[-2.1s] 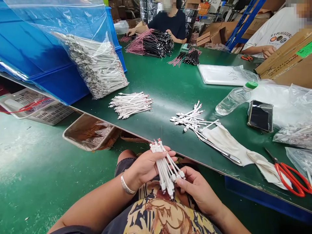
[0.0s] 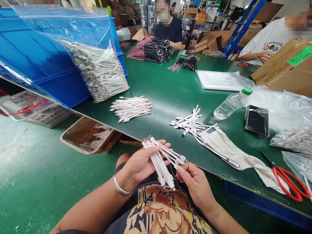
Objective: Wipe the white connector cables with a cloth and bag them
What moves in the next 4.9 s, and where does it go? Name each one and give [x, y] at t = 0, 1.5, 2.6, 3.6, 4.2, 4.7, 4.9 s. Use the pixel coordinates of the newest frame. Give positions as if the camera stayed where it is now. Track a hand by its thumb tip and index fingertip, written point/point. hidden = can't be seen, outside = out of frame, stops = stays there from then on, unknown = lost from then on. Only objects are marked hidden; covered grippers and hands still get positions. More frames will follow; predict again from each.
right hand: [179, 167]/[179, 176] [172, 177]/[167, 169] [173, 177]/[166, 174] [186, 163]/[176, 164] [178, 173]/[177, 159] [182, 165]/[181, 156] [187, 163]/[178, 160]

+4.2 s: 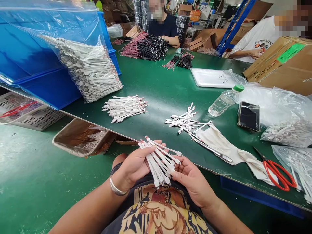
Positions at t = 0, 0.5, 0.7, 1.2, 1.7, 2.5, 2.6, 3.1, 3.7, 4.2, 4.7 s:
bundle of white connector cables: [159, 161] [161, 160] [162, 159] [162, 158] [163, 156] [163, 155] [163, 155] [163, 155] [166, 153] stops
left hand: [157, 147]/[160, 141] [158, 145]/[162, 140] [159, 143]/[163, 138] [159, 142]/[163, 137] [159, 141]/[163, 137] [159, 141]/[163, 135] [159, 140]/[163, 136] [160, 141]/[164, 136] [162, 139]/[167, 135] stops
right hand: [173, 172]/[172, 158] [177, 164]/[176, 154] [181, 162]/[173, 159] [175, 170]/[168, 176] [173, 177]/[167, 171] [172, 175]/[166, 171] [171, 174]/[166, 170] [175, 167]/[169, 168] [166, 173]/[159, 176] [165, 178]/[163, 175] [178, 164]/[167, 174]

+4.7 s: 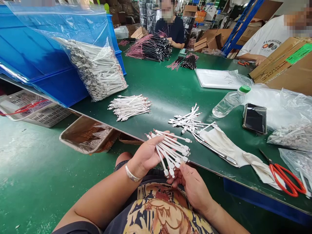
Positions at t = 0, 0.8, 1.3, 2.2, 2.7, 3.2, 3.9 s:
bundle of white connector cables: [169, 151] [176, 151] [176, 151] [178, 157] [177, 157] [176, 160] [176, 161]
left hand: [166, 137]/[169, 133] [177, 176]/[193, 163] [169, 185]/[185, 164] [173, 157]/[172, 164] [176, 156]/[175, 160] [175, 156]/[174, 159] [179, 158]/[178, 161]
right hand: [181, 163]/[170, 173] [174, 171]/[167, 164] [168, 166]/[162, 160] [169, 167]/[163, 172] [170, 167]/[163, 175] [172, 169]/[163, 178] [174, 170]/[162, 181]

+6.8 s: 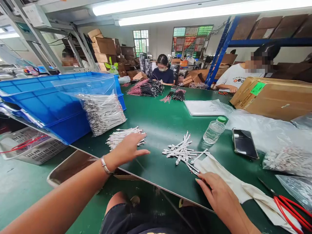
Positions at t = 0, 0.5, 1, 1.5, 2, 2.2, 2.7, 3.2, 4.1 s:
bunch of white connector cables: [181, 150] [185, 148] [186, 147] [181, 140] [179, 130] [178, 128] [166, 117] [164, 117] [162, 142]
left hand: [148, 152]/[148, 135] [203, 167]/[191, 141] [188, 151]/[188, 146] [187, 138]/[186, 140] [185, 131]/[183, 132] [183, 129]/[182, 131] [169, 112]/[170, 114] [167, 113]/[168, 114] [168, 135]/[168, 135]
right hand: [199, 182]/[196, 178] [206, 174]/[203, 171] [207, 170]/[208, 176] unknown

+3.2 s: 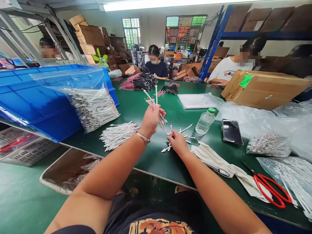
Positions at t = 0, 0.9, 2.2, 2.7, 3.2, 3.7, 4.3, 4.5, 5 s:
bunch of white connector cables: [157, 111] [155, 135] [164, 138] [161, 140] [168, 138] [164, 141] [168, 144] [166, 144] [156, 163]
left hand: [159, 106]/[160, 108] [160, 127]/[161, 128] [172, 136]/[168, 134] [161, 129]/[166, 132] [156, 123]/[160, 117] [158, 126]/[162, 122] [145, 135]/[162, 139] [137, 144]/[148, 139] [145, 192]/[145, 155]
right hand: [167, 135]/[169, 131] [167, 133]/[169, 124] [154, 143]/[152, 140] [154, 144]/[152, 144] [161, 136]/[158, 132] [158, 142]/[154, 137] [152, 144]/[150, 145] [149, 147]/[146, 148] [142, 171]/[140, 174]

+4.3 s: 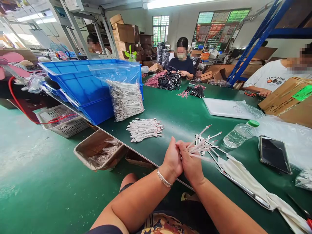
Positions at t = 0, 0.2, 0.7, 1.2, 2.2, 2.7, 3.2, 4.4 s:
bunch of white connector cables: [196, 148] [194, 147] [182, 165] [177, 200] [181, 194] stops
left hand: [175, 134]/[192, 142] [165, 140]/[174, 138] [178, 192]/[175, 154] [184, 195]/[191, 194] [183, 187]/[181, 197] [180, 175]/[178, 175] [176, 169]/[175, 174] [185, 182]/[183, 190]
right hand: [182, 144]/[178, 145] [178, 146]/[174, 146] [171, 169]/[167, 171] [165, 209]/[160, 217] [179, 198]/[174, 204] [178, 204]/[174, 210] [179, 203]/[175, 210] [183, 197]/[174, 201]

